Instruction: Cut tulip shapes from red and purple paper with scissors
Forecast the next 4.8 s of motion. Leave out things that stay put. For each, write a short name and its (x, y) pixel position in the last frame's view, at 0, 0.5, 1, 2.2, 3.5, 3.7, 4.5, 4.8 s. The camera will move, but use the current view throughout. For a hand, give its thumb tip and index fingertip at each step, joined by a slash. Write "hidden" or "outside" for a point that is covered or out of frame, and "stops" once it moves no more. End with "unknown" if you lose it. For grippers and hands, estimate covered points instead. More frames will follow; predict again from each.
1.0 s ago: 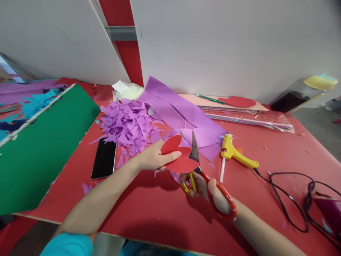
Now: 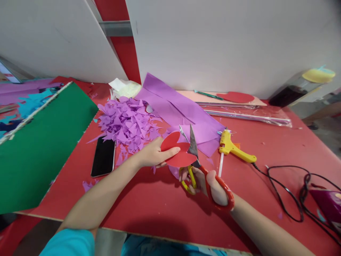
scissors with red and yellow handles: (196, 164) (196, 164) (198, 163) (228, 155) (201, 156) (200, 159) (197, 164) (198, 163)
red paper tulip shape: (177, 151) (176, 152) (176, 151) (193, 165) (167, 129) (168, 130) (179, 141) (179, 141)
left hand: (180, 150)/(167, 161) (178, 151)/(166, 159) (178, 151)/(166, 158) (193, 168)/(197, 149) (163, 130)/(170, 120) (163, 131)/(171, 120) (172, 142)/(184, 129) (172, 142)/(185, 130)
right hand: (211, 169)/(184, 181) (209, 167)/(191, 185) (200, 164)/(195, 182) (203, 154)/(204, 160) (201, 162)/(190, 167) (199, 171)/(188, 168) (206, 174)/(184, 177) (207, 173)/(183, 175)

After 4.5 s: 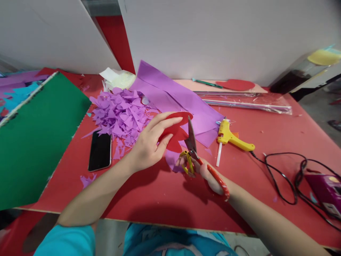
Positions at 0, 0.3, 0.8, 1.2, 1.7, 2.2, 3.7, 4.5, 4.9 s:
red paper tulip shape: (175, 132) (174, 131) (175, 132) (176, 132) (173, 132) (172, 133) (176, 138) (174, 140) (173, 139)
left hand: (168, 132)/(180, 119) (168, 132)/(180, 119) (169, 134)/(183, 121) (169, 133)/(184, 116) (167, 133)/(184, 113) (165, 133)/(182, 112) (169, 139)/(187, 119) (169, 140)/(182, 113) (170, 141)/(180, 110)
right hand: (203, 164)/(181, 168) (204, 163)/(180, 166) (206, 163)/(181, 169) (207, 164)/(183, 171) (208, 164)/(190, 176) (204, 165)/(198, 175) (203, 165)/(186, 174) (205, 167)/(192, 177) (203, 165)/(197, 176)

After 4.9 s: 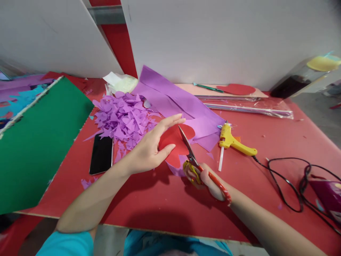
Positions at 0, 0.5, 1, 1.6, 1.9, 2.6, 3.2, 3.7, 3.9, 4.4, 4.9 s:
scissors with red and yellow handles: (193, 160) (200, 153) (216, 124) (210, 122) (201, 127) (202, 145) (198, 156) (200, 158) (199, 157) (212, 149) (206, 155)
red paper tulip shape: (176, 144) (166, 130) (180, 142) (183, 143) (180, 146) (168, 134) (175, 143) (181, 150) (181, 149) (190, 159) (189, 169)
left hand: (172, 145)/(184, 115) (166, 134)/(159, 97) (176, 144)/(181, 115) (181, 140)/(180, 131) (178, 140)/(179, 142) (167, 127)/(167, 127) (177, 136)/(174, 134) (181, 140)/(179, 138) (177, 138)/(176, 137) (186, 152)/(185, 152) (186, 161)/(189, 160)
right hand: (206, 170)/(199, 181) (201, 162)/(192, 170) (189, 129)/(196, 130) (188, 131)/(194, 131) (184, 136)/(188, 135) (202, 158)/(195, 153) (205, 170)/(190, 166) (204, 170)/(193, 168) (205, 167)/(190, 165) (194, 152)/(196, 152) (191, 159)/(196, 160)

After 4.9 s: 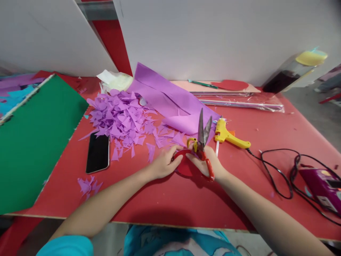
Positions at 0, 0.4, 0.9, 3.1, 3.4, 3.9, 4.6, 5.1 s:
scissors with red and yellow handles: (201, 149) (202, 148) (205, 146) (198, 149) (194, 150) (192, 151) stops
red paper tulip shape: (185, 164) (180, 154) (180, 155) (186, 138) (186, 138) (188, 136) (190, 138) (191, 138)
left hand: (182, 156)/(184, 155) (176, 147)/(175, 152) (177, 148)/(175, 152) (172, 127)/(169, 134) (173, 128)/(169, 129) (174, 129)/(169, 130) (175, 132)/(170, 133) (177, 131)/(171, 131)
right hand: (187, 154)/(191, 154) (187, 153)/(189, 149) (189, 150)/(191, 146) (193, 160)/(189, 161) (196, 165)/(190, 169) (205, 151)/(178, 165) (204, 153)/(180, 167) (199, 155)/(185, 167)

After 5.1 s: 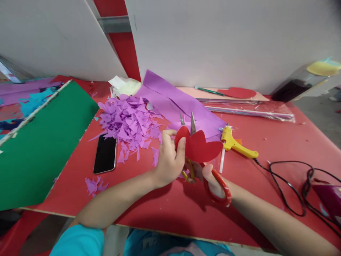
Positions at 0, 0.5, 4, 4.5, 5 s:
scissors with red and yellow handles: (197, 161) (196, 160) hidden hidden (207, 139)
red paper tulip shape: (198, 146) (197, 146) (199, 149) (191, 142) (172, 138)
left hand: (184, 138)/(178, 137) (184, 139)/(179, 133) (191, 137)/(185, 131) (182, 132)/(180, 128) (167, 130)/(164, 134)
right hand: (205, 163)/(190, 174) (193, 164)/(196, 175) unknown

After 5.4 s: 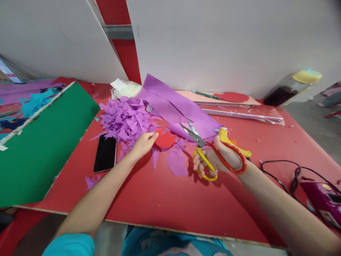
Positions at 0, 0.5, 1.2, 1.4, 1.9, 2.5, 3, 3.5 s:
scissors with red and yellow handles: (202, 144) (194, 135) (187, 127) stops
red paper tulip shape: (165, 139) (160, 135) (181, 171) (182, 171) (183, 167) (193, 165) (207, 148) (207, 148)
purple paper tulip shape: hidden (160, 146) (160, 140) (160, 140) (160, 140) (160, 140) (160, 141) (172, 148)
yellow hot glue gun: (228, 142) (228, 142) (228, 142) (228, 142) (233, 137) stops
left hand: (159, 133)/(156, 143) (151, 132)/(148, 142) (176, 160)/(173, 168) (177, 160)/(177, 167) (178, 158)/(174, 167) (174, 164)/(177, 162) (170, 162)/(171, 160) (171, 170)/(174, 166)

